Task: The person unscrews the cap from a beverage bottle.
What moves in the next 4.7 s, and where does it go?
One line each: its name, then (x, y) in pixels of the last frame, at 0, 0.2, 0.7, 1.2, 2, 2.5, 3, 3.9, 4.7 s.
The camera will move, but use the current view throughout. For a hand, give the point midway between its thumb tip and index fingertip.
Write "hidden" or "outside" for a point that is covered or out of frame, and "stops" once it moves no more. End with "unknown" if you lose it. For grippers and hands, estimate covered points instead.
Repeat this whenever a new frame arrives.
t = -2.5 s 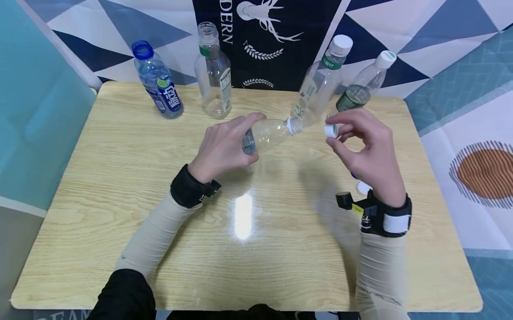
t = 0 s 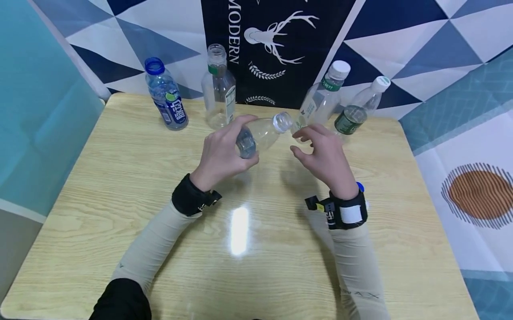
small clear bottle with dark green label: (254, 138) (249, 134) (247, 109) (271, 90) (271, 96) stops
left hand: (265, 137) (262, 133) (267, 111) (284, 88) (283, 96) (282, 100) (270, 109) (258, 138) (324, 108)
right hand: (303, 143) (305, 144) (314, 146) (321, 145) (316, 146) (315, 146) (310, 148) (321, 145) (354, 142)

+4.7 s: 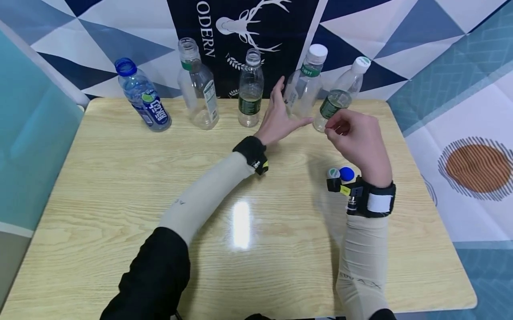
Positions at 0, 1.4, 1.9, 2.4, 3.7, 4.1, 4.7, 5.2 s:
large clear bottle with green neck band: (302, 91) (298, 109) (272, 127) (253, 140) (244, 143) (244, 144) (245, 144) (242, 140)
wide plain white cap: (317, 53) (332, 77) (312, 100) (302, 126) hidden hidden hidden hidden
left hand: (306, 96) (304, 118) (278, 135) (254, 141) (244, 141) (244, 143) (248, 147) (244, 142)
right hand: (336, 129) (333, 121) (331, 106) (308, 124) (307, 132) (308, 134) (307, 130) (306, 122)

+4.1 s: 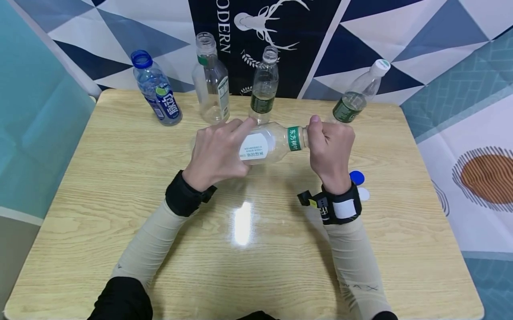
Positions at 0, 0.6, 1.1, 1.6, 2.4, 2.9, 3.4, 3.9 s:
right hand: (325, 136) (325, 132) (324, 124) (323, 130) (316, 123) (315, 119) (316, 114) (316, 120)

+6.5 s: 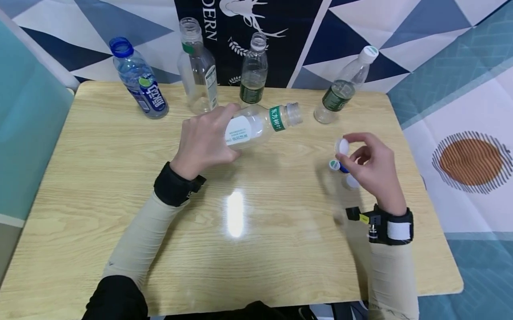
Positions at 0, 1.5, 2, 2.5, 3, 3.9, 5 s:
large clear bottle with green neck band: (247, 125) (246, 125) (239, 118) (240, 114) (278, 100) (303, 78) (301, 79)
wide plain white cap: (343, 147) (338, 177) hidden hidden hidden hidden hidden
left hand: (246, 131) (245, 130) (242, 124) (246, 121) (289, 109) (314, 82) (306, 85)
right hand: (348, 148) (343, 177) (306, 136) (310, 123) (340, 117) (346, 116) (337, 118)

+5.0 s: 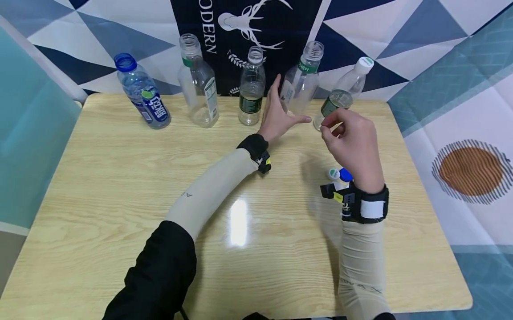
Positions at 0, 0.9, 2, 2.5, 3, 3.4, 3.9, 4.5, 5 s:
small clear bottle with dark green label: (341, 96) (341, 96) (341, 96) (341, 96) (346, 91) (349, 97) (338, 130) (270, 137) (253, 141)
small white cap with green logo: (364, 65) (364, 65) (364, 65) (364, 65) (364, 63) (363, 64) (373, 95) (307, 111) (296, 127)
left hand: (304, 94) (246, 133) (299, 132) (353, 99) (352, 91) (357, 100) (350, 133) (280, 140) (259, 142)
right hand: (332, 126) (307, 131) (376, 127) (392, 127) (389, 127) (390, 127) (389, 126) (338, 116) (308, 126)

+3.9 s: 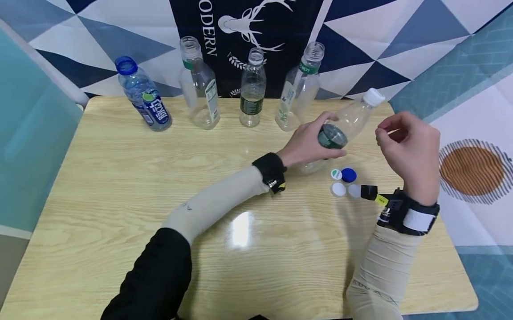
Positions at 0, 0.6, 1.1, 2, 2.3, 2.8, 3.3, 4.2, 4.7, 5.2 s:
small clear bottle with dark green label: (338, 132) (270, 139) (253, 143) (257, 147) (257, 150) (257, 154) (255, 149) stops
small white cap with green logo: (374, 97) (307, 114) (296, 130) (302, 140) (301, 140) (298, 140) (299, 141) (294, 140) (300, 143) (296, 142)
left hand: (351, 135) (280, 142) (260, 144) (262, 145) (262, 150) (265, 156) (259, 149) stops
right hand: (390, 128) (338, 119) (308, 129) (318, 139) (318, 140) (315, 141) (318, 139) (311, 140) (319, 138) (312, 138)

